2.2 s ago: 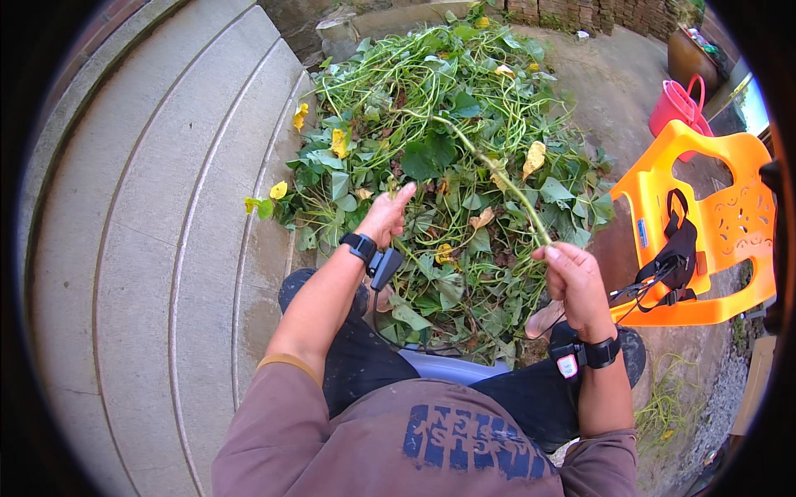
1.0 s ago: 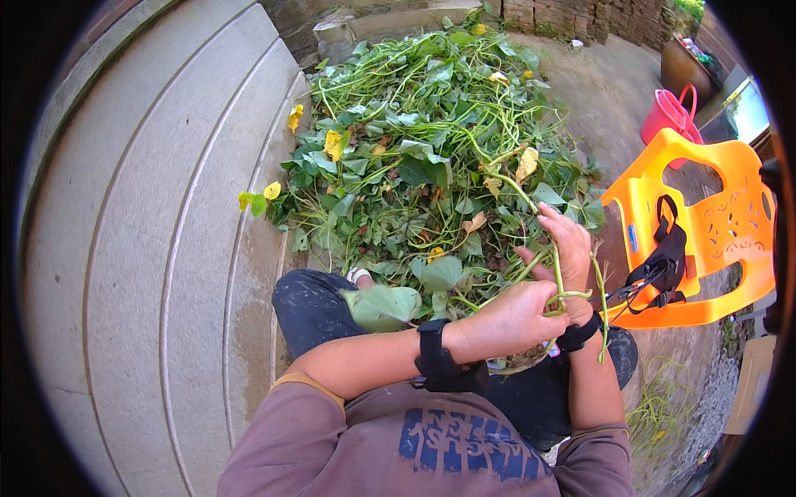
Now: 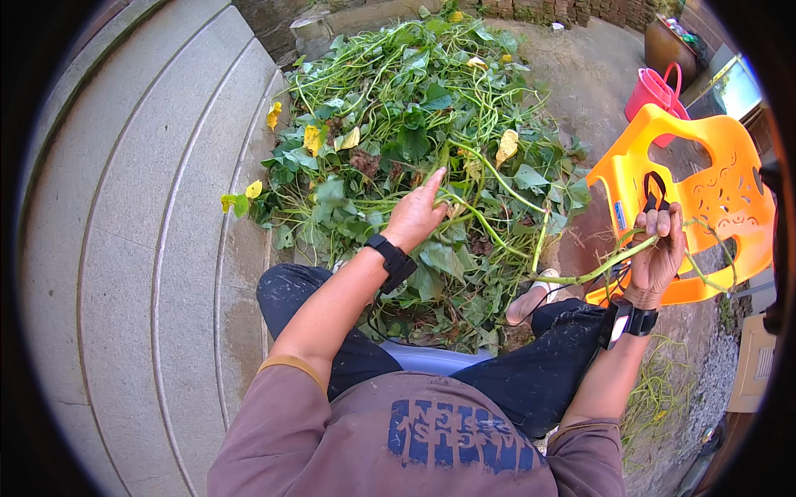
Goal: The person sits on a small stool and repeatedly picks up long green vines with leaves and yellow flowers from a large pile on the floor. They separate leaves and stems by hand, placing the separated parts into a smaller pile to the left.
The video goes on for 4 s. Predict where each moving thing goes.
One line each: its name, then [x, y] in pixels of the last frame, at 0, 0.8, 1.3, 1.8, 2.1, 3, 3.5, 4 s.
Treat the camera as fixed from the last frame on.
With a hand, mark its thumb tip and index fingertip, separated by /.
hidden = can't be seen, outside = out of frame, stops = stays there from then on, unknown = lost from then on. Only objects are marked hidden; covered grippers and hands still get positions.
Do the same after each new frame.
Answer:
long green vine: [572, 278] [571, 303] [449, 124] [400, 154] [453, 188] [481, 205] [494, 202] [509, 199]
left hand: [444, 207]/[440, 172] [471, 210]/[485, 199] [384, 132]/[376, 135] [387, 173]/[392, 180] [444, 191]/[454, 188] [432, 178]/[424, 173] [460, 195]/[469, 193] [452, 195]/[453, 204]
right hand: [677, 219]/[672, 204] [660, 202]/[653, 188] [639, 182]/[622, 187] [565, 177]/[573, 176] [451, 238]/[446, 234] [497, 208]/[495, 227] [508, 204]/[504, 220] [518, 201]/[513, 215]

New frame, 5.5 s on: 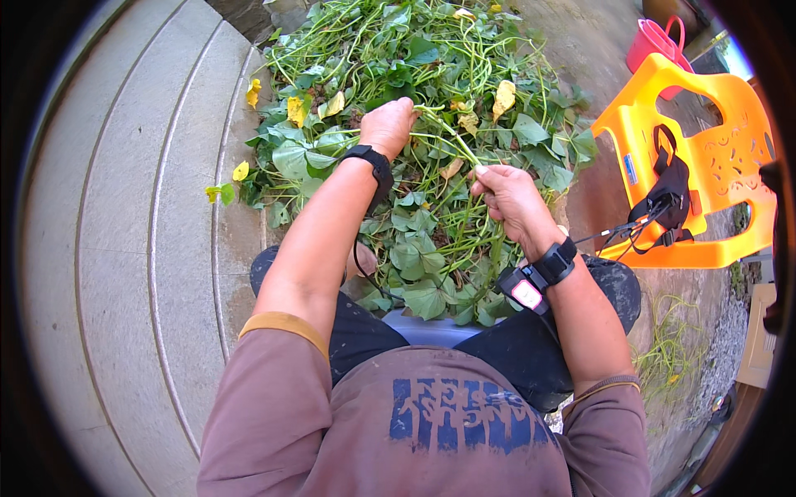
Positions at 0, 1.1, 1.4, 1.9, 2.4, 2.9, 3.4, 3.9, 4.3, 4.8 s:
long green vine: [468, 152] [478, 141] [494, 134] [486, 138] [500, 137] [478, 158] [530, 132] [523, 148] [511, 153] [486, 150]
bunch of leafy green stalks: [326, 152] [433, 226] [426, 217] [455, 211] [466, 206] [373, 157] [329, 167] [465, 226] [477, 228] [444, 187]
left hand: [419, 113]/[405, 113] [459, 153]/[454, 156] [457, 157]/[458, 163] [481, 151]/[489, 157] [490, 143]/[493, 137] [431, 133]/[430, 122] [362, 129]/[360, 129] [507, 193]/[504, 193] [506, 185]/[512, 180] [484, 149]/[490, 142]
right hand: [479, 167]/[471, 176] [486, 150]/[486, 156] [499, 138]/[497, 142] [499, 138]/[490, 149] [502, 152]/[498, 165] [488, 166]/[482, 182] [533, 131]/[522, 141] [529, 128]/[515, 133] [516, 141]/[496, 142] [495, 156]/[486, 160]

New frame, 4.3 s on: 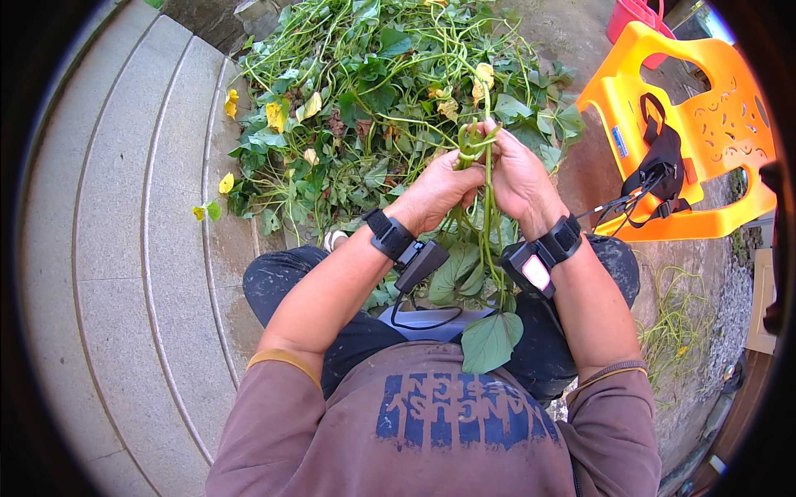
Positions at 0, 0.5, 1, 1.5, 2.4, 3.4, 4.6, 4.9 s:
long green vine: [489, 137] [463, 136] [449, 141] [457, 140] [471, 138] [482, 138] [466, 158] [459, 164]
bunch of leafy green stalks: [460, 217] [423, 179] [410, 193] [418, 208] [439, 237] [178, 242] [321, 379] [317, 368]
left hand: [486, 170]/[493, 165] [460, 135]/[466, 127] [442, 137]/[447, 130] [444, 159]/[443, 149] [452, 178]/[462, 179] [87, 231]/[100, 238] [336, 358]/[328, 363] [344, 373]/[310, 372]
right hand: [493, 123]/[472, 126] [472, 141]/[463, 146] [461, 151]/[445, 160] [455, 147]/[447, 157] [473, 134]/[463, 145] [480, 136]/[474, 144] [464, 166]/[462, 174] [457, 174]/[456, 184]

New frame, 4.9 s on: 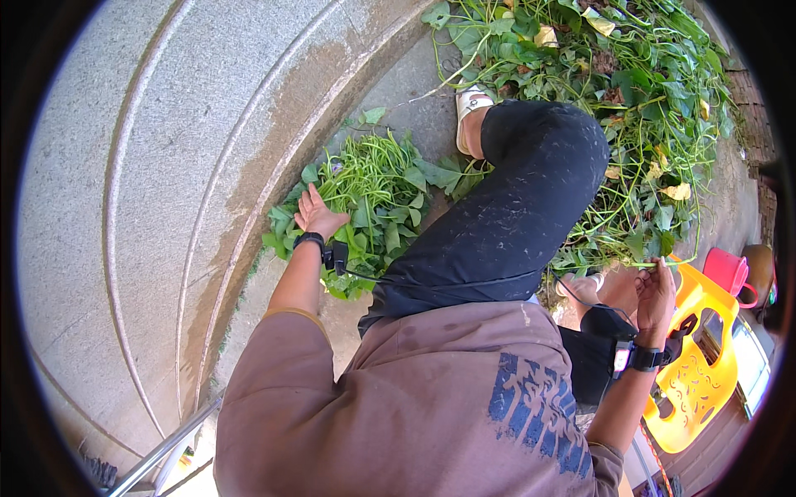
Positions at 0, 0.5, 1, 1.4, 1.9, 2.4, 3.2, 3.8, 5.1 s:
long green vine: [672, 262] [675, 278] [668, 276] [651, 265] [611, 224] [621, 226] [675, 273] [643, 261] [691, 276]
left hand: [349, 218]/[308, 184] [350, 207]/[327, 194] [342, 202]/[301, 186] [366, 89]/[362, 78] [637, 244]/[630, 239] [609, 208]/[603, 209] [528, 237]/[531, 215] [590, 268]/[596, 263] [682, 152]/[677, 160]
right hand: [664, 261]/[654, 259] [672, 279]/[663, 273] [663, 276]/[656, 273] [633, 254]/[632, 253] [579, 221]/[576, 220] [597, 226]/[596, 227] [665, 267]/[666, 259] [665, 243]/[654, 244] [683, 290]/[681, 280]

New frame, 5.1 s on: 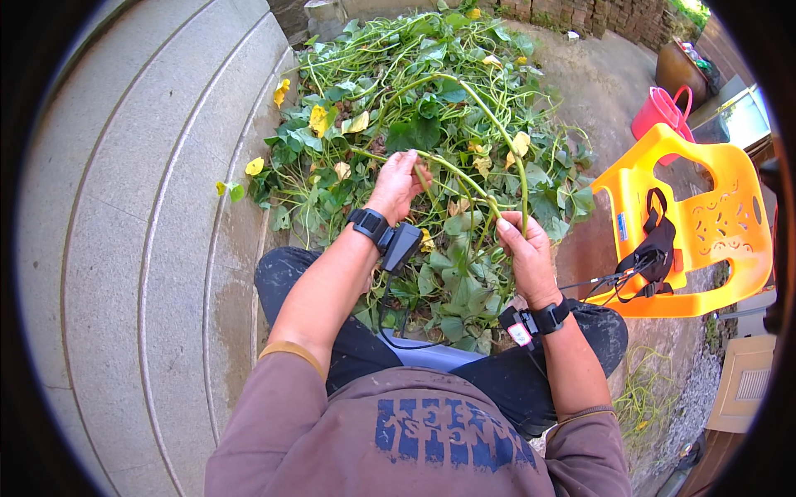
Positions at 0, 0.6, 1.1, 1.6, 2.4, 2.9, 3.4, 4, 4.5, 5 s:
long green vine: [520, 199] [502, 197] [466, 172] [480, 171] [476, 182] [473, 182] [473, 195] [473, 178] [484, 177] [482, 171]
bunch of leafy green stalks: [425, 193] [410, 211] [409, 189] [411, 206] [349, 189] [427, 215] [389, 201] [439, 211] [373, 191] [435, 225]
left hand: [411, 152]/[417, 159] [412, 168]/[421, 166] [428, 150]/[436, 151] [436, 162]/[442, 166] [404, 168]/[401, 170] [455, 172]/[460, 180] [433, 182]/[431, 183] [469, 199]/[475, 204] [424, 172]/[419, 174] [480, 222]/[474, 198]
right hand: [502, 223]/[495, 219] [500, 201]/[492, 200] [469, 176]/[461, 178] [483, 171]/[474, 175] [474, 179]/[467, 182] [472, 178]/[465, 181] [462, 184]/[456, 189] [475, 176]/[467, 177] [483, 178]/[477, 180] [482, 166]/[477, 164]

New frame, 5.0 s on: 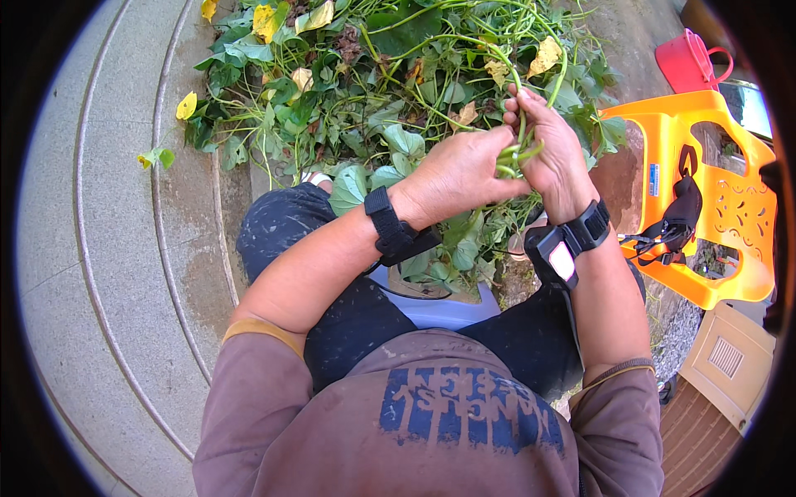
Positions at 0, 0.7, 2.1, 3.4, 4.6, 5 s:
long green vine: [522, 99] [560, 84] [453, 96] [494, 96] [529, 104] [514, 105]
bunch of leafy green stalks: [454, 180] [394, 125] [439, 148] [460, 163] [441, 169] [411, 146]
left hand: [523, 186]/[513, 144] [277, 26]/[291, 21] [455, 98]/[459, 99] [481, 118]/[486, 112] [494, 144]/[483, 140] [480, 134]/[475, 126]
right hand: [523, 93]/[515, 88] [542, 97]/[533, 97] [478, 141]/[476, 144] [495, 118]/[488, 129] [522, 93]/[519, 114] [508, 95]/[504, 119]

